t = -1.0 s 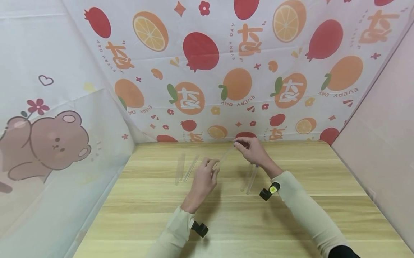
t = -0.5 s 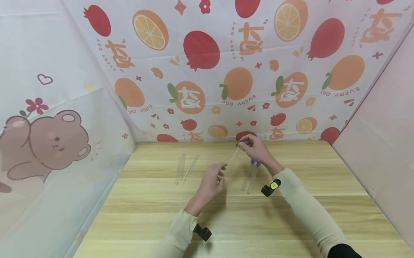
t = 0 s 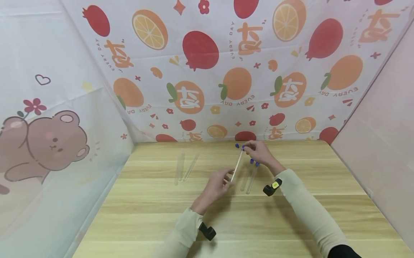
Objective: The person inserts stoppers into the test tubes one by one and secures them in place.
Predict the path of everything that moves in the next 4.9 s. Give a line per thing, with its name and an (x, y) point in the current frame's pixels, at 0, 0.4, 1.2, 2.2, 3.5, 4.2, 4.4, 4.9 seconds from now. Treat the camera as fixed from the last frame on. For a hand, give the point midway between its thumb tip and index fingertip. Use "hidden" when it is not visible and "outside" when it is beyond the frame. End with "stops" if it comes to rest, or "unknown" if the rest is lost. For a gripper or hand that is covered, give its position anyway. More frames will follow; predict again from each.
left hand: (223, 177) (225, 179) (227, 182) (227, 185) (226, 182) (204, 167) (195, 165) (180, 170)
right hand: (233, 147) (237, 151) (239, 156) (238, 159) (241, 158) (247, 154) (249, 154) (251, 154)

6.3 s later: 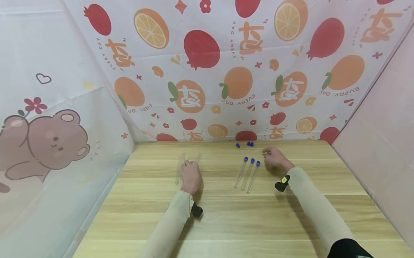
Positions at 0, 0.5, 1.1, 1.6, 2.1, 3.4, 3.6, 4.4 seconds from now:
left hand: (182, 170) (184, 171) (182, 172) (178, 177) stops
right hand: (253, 154) (254, 153) (249, 147) (244, 144) (242, 145) (242, 144) (242, 142) (245, 147)

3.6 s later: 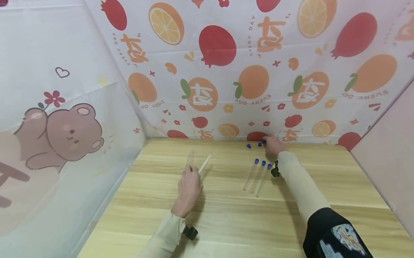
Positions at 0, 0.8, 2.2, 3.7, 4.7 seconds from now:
clear test tube: (203, 166) (203, 165) (211, 162) (220, 160) (227, 160)
small blue stopper: (265, 141) (268, 144) (270, 136) (242, 144) (239, 149)
left hand: (187, 177) (187, 177) (194, 171) (201, 170) (207, 169)
right hand: (254, 144) (256, 149) (259, 135) (232, 143) (228, 149)

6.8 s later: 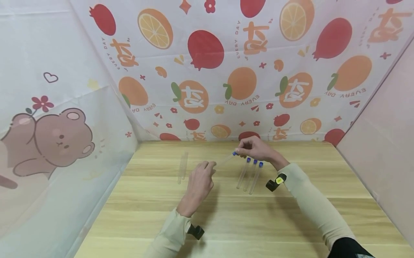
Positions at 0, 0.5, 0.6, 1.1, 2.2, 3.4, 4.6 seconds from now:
clear test tube: (224, 161) (226, 160) (226, 160) (229, 162) (234, 164) (238, 171) (239, 173)
small blue stopper: (235, 153) (236, 150) (235, 150) (239, 148) (241, 149) (244, 156) (244, 159)
left hand: (204, 168) (209, 169) (209, 170) (211, 175) (218, 177) (220, 183) (221, 185)
right hand: (226, 152) (226, 148) (226, 148) (228, 146) (233, 146) (237, 154) (238, 158)

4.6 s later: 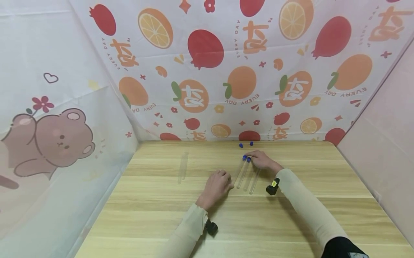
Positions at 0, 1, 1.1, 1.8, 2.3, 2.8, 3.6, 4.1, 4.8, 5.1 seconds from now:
clear test tube: (185, 165) (185, 165) (185, 165) (185, 165) (185, 165) (186, 157) (189, 158) (189, 157) (191, 154) (192, 156)
left hand: (221, 183) (221, 180) (221, 179) (198, 168) (177, 167) (173, 170) (176, 172) (175, 170) (178, 163) (177, 165)
right hand: (238, 156) (240, 151) (241, 150) (246, 145) (249, 145) (251, 147) (251, 149) (251, 148) (249, 147) (248, 146)

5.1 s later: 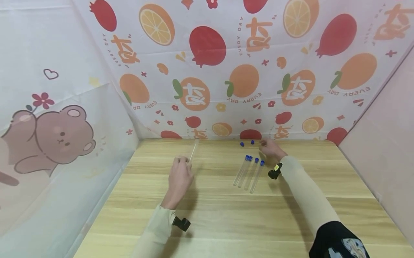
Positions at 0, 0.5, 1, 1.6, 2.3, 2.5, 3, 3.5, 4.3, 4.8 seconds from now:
clear test tube: (193, 153) (191, 158) (189, 158) (191, 161) (199, 158) (198, 158) (201, 160) (204, 159) (206, 159) (213, 157)
small blue stopper: (252, 142) (252, 142) (252, 142) (253, 143) (265, 136) (264, 132) (258, 128) (249, 127) (234, 132) (228, 138)
left hand: (178, 163) (176, 170) (175, 173) (176, 175) (183, 173) (183, 173) (185, 172) (189, 171) (194, 170) (198, 169)
right hand: (249, 145) (247, 146) (243, 143) (242, 145) (253, 138) (252, 134) (247, 127) (239, 126) (224, 131) (218, 139)

